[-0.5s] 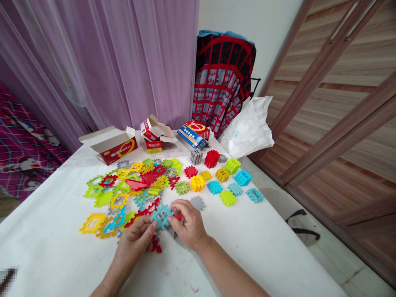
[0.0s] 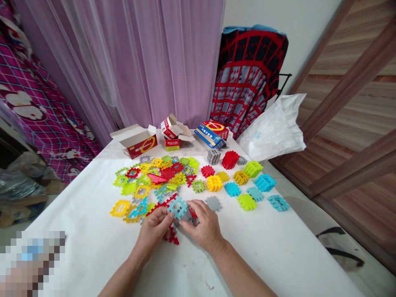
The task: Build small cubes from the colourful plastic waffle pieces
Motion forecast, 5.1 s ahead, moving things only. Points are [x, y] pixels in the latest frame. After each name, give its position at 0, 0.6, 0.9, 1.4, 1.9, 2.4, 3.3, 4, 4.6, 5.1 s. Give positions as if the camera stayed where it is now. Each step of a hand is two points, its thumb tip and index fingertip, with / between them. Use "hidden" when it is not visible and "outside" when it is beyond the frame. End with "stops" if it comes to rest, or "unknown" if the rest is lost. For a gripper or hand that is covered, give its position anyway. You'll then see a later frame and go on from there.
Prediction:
light blue square window piece: [178, 208] [178, 206] [189, 198] [284, 199] [279, 200] stops
left hand: [176, 212]/[171, 219] [177, 212]/[172, 218] [174, 212]/[173, 212] [168, 210]/[168, 211] [168, 210]/[166, 210] [167, 211]/[166, 211] [169, 210]/[167, 211] [170, 215]/[168, 211] [172, 218]/[169, 213] [172, 218]/[169, 212]
right hand: [184, 218]/[185, 203] [185, 217]/[185, 208] [196, 210]/[197, 202] [284, 205]/[289, 205] [283, 208]/[285, 207] [282, 208]/[285, 206] stops

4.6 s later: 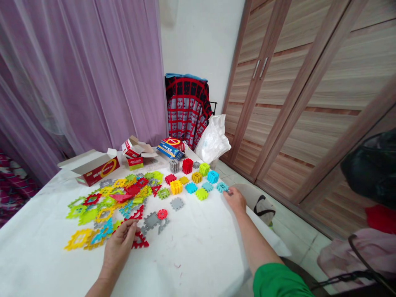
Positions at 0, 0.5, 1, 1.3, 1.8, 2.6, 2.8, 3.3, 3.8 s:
left hand: [138, 223]/[137, 223] [139, 223]/[137, 223] [139, 223]/[137, 224] [138, 223]/[137, 224] [137, 225]/[137, 224] [132, 228]/[135, 227] [106, 232]/[110, 229] [87, 220]/[89, 217] [120, 203]/[124, 195]
right hand: [225, 192]/[227, 191] [224, 192]/[227, 190] [224, 192]/[227, 191] [224, 192]/[226, 191] [229, 189]/[228, 190] [186, 209]/[182, 210] [177, 208]/[174, 210] [166, 205]/[163, 207] [165, 204]/[162, 206]

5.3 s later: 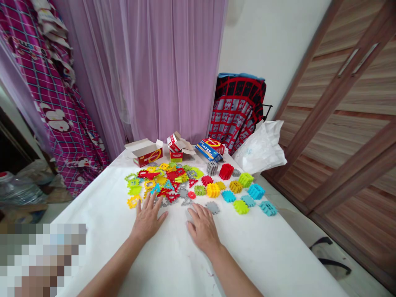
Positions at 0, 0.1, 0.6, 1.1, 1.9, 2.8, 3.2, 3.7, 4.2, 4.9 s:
left hand: [164, 211]/[161, 197] [164, 210]/[161, 197] [164, 211]/[164, 198] [164, 210]/[163, 197] [163, 213]/[162, 200] [169, 207]/[172, 196] [165, 199]/[166, 193] [158, 194]/[158, 189] stops
right hand: [191, 220]/[188, 210] [184, 217]/[183, 208] [184, 210]/[182, 203] [182, 202]/[179, 199] [186, 201]/[181, 197] [189, 198]/[183, 196] [187, 194]/[181, 191] [188, 166]/[191, 167] [184, 175]/[184, 174] [187, 165]/[184, 167]

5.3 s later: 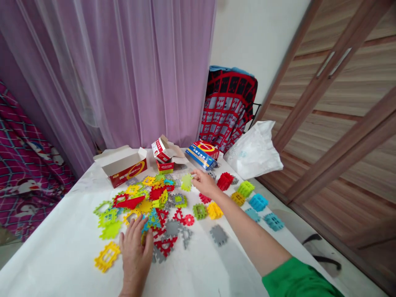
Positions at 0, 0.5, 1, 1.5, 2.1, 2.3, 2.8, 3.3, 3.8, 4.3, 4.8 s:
green solid waffle piece: [187, 182] [164, 229] [162, 232] [162, 232] [162, 234] [160, 234] [170, 219] [188, 176] [190, 181] [192, 186] [192, 187]
left hand: [148, 229]/[148, 220] [156, 234]/[152, 228] unknown
right hand: [191, 182]/[186, 176] [168, 225]/[164, 220] [161, 243]/[163, 224] [162, 242]/[164, 220] [158, 243]/[164, 219] [155, 247]/[162, 226] [165, 231]/[171, 214] [181, 183]/[187, 179] unknown

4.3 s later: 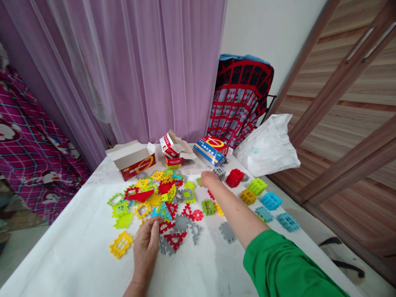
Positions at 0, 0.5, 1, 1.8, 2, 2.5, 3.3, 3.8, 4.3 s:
grey square window piece: [181, 196] [181, 196] [179, 199] [168, 224] [169, 225] [178, 225] [174, 229] [172, 226] [181, 219]
left hand: [157, 222]/[160, 221] [157, 222]/[160, 220] [160, 223]/[160, 218] [161, 223]/[160, 220] [161, 224]/[161, 223] [165, 227]/[166, 223] [162, 225]/[158, 227] stops
right hand: [197, 185]/[197, 180] [187, 203]/[182, 191] [180, 207]/[179, 198] [172, 221]/[173, 223] [172, 221]/[176, 223] [179, 214]/[174, 215] [173, 230]/[173, 215] [171, 229]/[172, 215] [179, 223]/[183, 211]

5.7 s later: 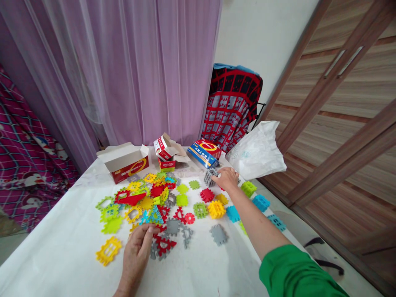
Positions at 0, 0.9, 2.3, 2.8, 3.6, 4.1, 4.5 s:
grey open frame piece: [171, 200] [171, 200] [171, 201] [167, 210] [167, 216] [160, 225] [162, 229]
left hand: [152, 229]/[156, 230] [151, 229]/[155, 230] [144, 226]/[147, 225] [149, 227]/[150, 220] [151, 228]/[152, 228] [150, 228]/[151, 233] [153, 229]/[154, 223]
right hand: [213, 176]/[218, 173] [213, 177]/[217, 174] [171, 205]/[164, 191] [172, 206]/[168, 199] [174, 206]/[173, 201] [166, 223]/[165, 220] [169, 220]/[164, 220]

